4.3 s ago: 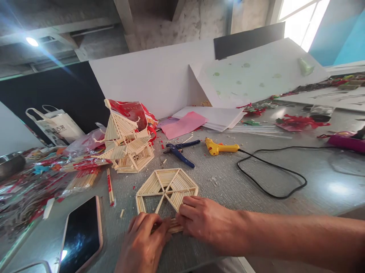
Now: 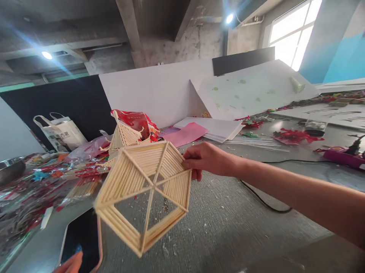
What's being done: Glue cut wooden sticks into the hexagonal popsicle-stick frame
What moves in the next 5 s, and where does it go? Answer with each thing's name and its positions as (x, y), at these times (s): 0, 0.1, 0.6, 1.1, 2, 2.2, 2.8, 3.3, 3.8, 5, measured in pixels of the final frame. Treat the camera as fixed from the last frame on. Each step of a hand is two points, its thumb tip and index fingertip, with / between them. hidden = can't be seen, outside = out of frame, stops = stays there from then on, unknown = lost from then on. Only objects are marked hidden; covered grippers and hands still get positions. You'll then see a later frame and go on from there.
hexagonal wooden stick frame: (149, 190) (149, 193) (161, 212) (159, 210) (159, 210) (157, 215) stops
thin wooden stick: hidden hidden hidden hidden hidden hidden (129, 154) (125, 157) (153, 167) (159, 213)
right hand: (183, 167)/(185, 172) (181, 173)/(185, 178) (186, 198)/(190, 202) (181, 239)/(184, 242) (185, 246)/(184, 249) unknown

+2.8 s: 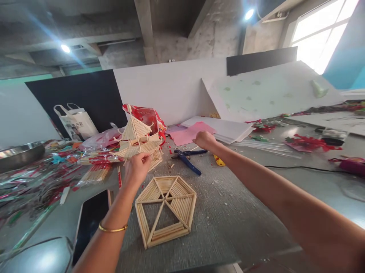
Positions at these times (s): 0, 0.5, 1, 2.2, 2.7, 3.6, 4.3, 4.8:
thin wooden stick: (140, 147) (137, 149) (162, 160) (166, 202) (174, 199) (165, 215) (165, 197) (167, 198)
left hand: (151, 158)/(151, 158) (153, 162)/(155, 160) (161, 162)/(162, 163) (169, 181)/(168, 184) (173, 222)/(176, 229) (151, 201)/(153, 202) (153, 202)/(156, 204) unknown
right hand: (193, 139)/(197, 140) (190, 146)/(190, 144) (166, 172)/(167, 173) (186, 210)/(192, 217) (190, 202)/(190, 207) (183, 212)/(181, 218) (185, 214)/(183, 221) (190, 200)/(180, 204)

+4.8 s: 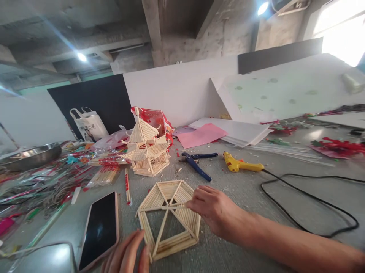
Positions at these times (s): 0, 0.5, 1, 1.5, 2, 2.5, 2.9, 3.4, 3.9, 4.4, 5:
thin wooden stick: (174, 206) (181, 201) (182, 216) (179, 225) (178, 226) (177, 226) (177, 226) (177, 226) (177, 226) (177, 226) hidden
right hand: (199, 210)/(188, 213) (205, 200)/(195, 204) (205, 209)/(203, 215) (203, 218)/(200, 224) (201, 221)/(199, 225) (198, 222)/(197, 226) (198, 223)/(196, 226) (197, 223)/(194, 226) (198, 225)/(195, 227) (198, 225)/(185, 221) (195, 222)/(184, 215)

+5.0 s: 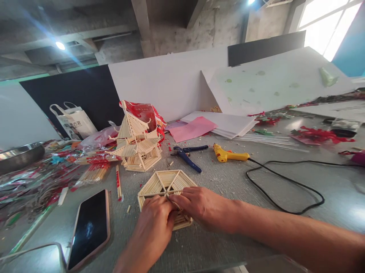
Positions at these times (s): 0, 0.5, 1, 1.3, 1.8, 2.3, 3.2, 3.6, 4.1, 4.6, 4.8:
thin wooden stick: hidden hidden hidden hidden (163, 165) (154, 158) (157, 158) (157, 160) (160, 157) (166, 153) (167, 153)
blue-handled cutting pliers: (186, 154) (186, 154) (186, 154) (186, 154) (186, 154) (186, 154) (185, 155) (183, 154) (198, 152) (194, 166) (192, 168)
left hand: (172, 212)/(181, 212) (174, 213)/(183, 213) (174, 213)/(183, 208) (175, 214)/(183, 212) (154, 182)/(156, 181) (157, 154)/(156, 157) (158, 159)/(158, 159) (159, 159)/(158, 159) (162, 159)/(161, 160) (166, 160)/(165, 162) (167, 160)/(166, 161)
right hand: (185, 211)/(174, 205) (185, 213)/(171, 201) (185, 211)/(171, 199) (184, 209)/(171, 197) (201, 155)/(196, 147) (195, 167)/(191, 166) (186, 161)/(192, 154) (187, 162)/(189, 157) (206, 165)/(205, 165) (205, 179)/(200, 172) (202, 180)/(200, 173)

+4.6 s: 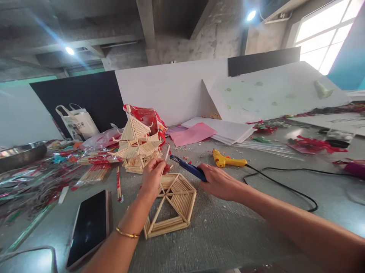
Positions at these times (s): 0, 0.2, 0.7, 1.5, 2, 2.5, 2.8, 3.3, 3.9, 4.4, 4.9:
thin wooden stick: (167, 155) (168, 155) (170, 155) (170, 155) (173, 156) (173, 156) (174, 157) (175, 158) (175, 158) (176, 160) (176, 166)
left hand: (167, 162)/(166, 164) (167, 162)/(167, 163) (169, 162)/(168, 163) (169, 162)/(167, 162) (171, 163)/(167, 161) (171, 163)/(166, 160) (171, 163)/(167, 161) (173, 165)/(169, 161) (170, 164)/(169, 161) (171, 165)/(170, 161) (171, 172)/(173, 164)
right hand: (203, 182)/(199, 175) (201, 183)/(198, 177) (200, 183)/(198, 178) (200, 183)/(199, 179) (202, 185)/(199, 180) (202, 186)/(201, 185) (202, 186)/(201, 185) (203, 183)/(204, 186) (204, 184)/(204, 186) (202, 183)/(204, 186) (196, 187)/(204, 187)

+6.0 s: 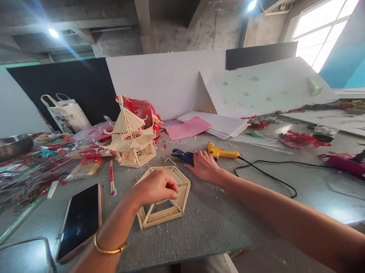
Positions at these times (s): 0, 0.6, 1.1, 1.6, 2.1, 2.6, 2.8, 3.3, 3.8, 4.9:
thin wooden stick: (175, 203) (173, 205) (172, 205) (170, 205) (170, 206) hidden hidden hidden (162, 210) hidden
yellow hot glue gun: (220, 152) (220, 152) (220, 152) (220, 152) (220, 152) (220, 152) (220, 152) (220, 152) (220, 152) (217, 145)
left hand: (176, 194)/(179, 197) (170, 204)/(173, 207) (169, 209)/(170, 207) (167, 209)/(168, 209) (168, 208)/(169, 210) (170, 208)/(171, 210) (170, 207)/(171, 210) (169, 207)/(170, 211) (168, 206)/(171, 209) (178, 185)/(179, 185)
right hand: (184, 163)/(195, 157) (184, 170)/(191, 165) (186, 171)/(190, 166) (186, 172)/(189, 166) (188, 172)/(190, 167) (187, 172)/(187, 167) (188, 172)/(187, 167) (188, 172)/(188, 167) (196, 155)/(194, 152) (222, 150)/(221, 146)

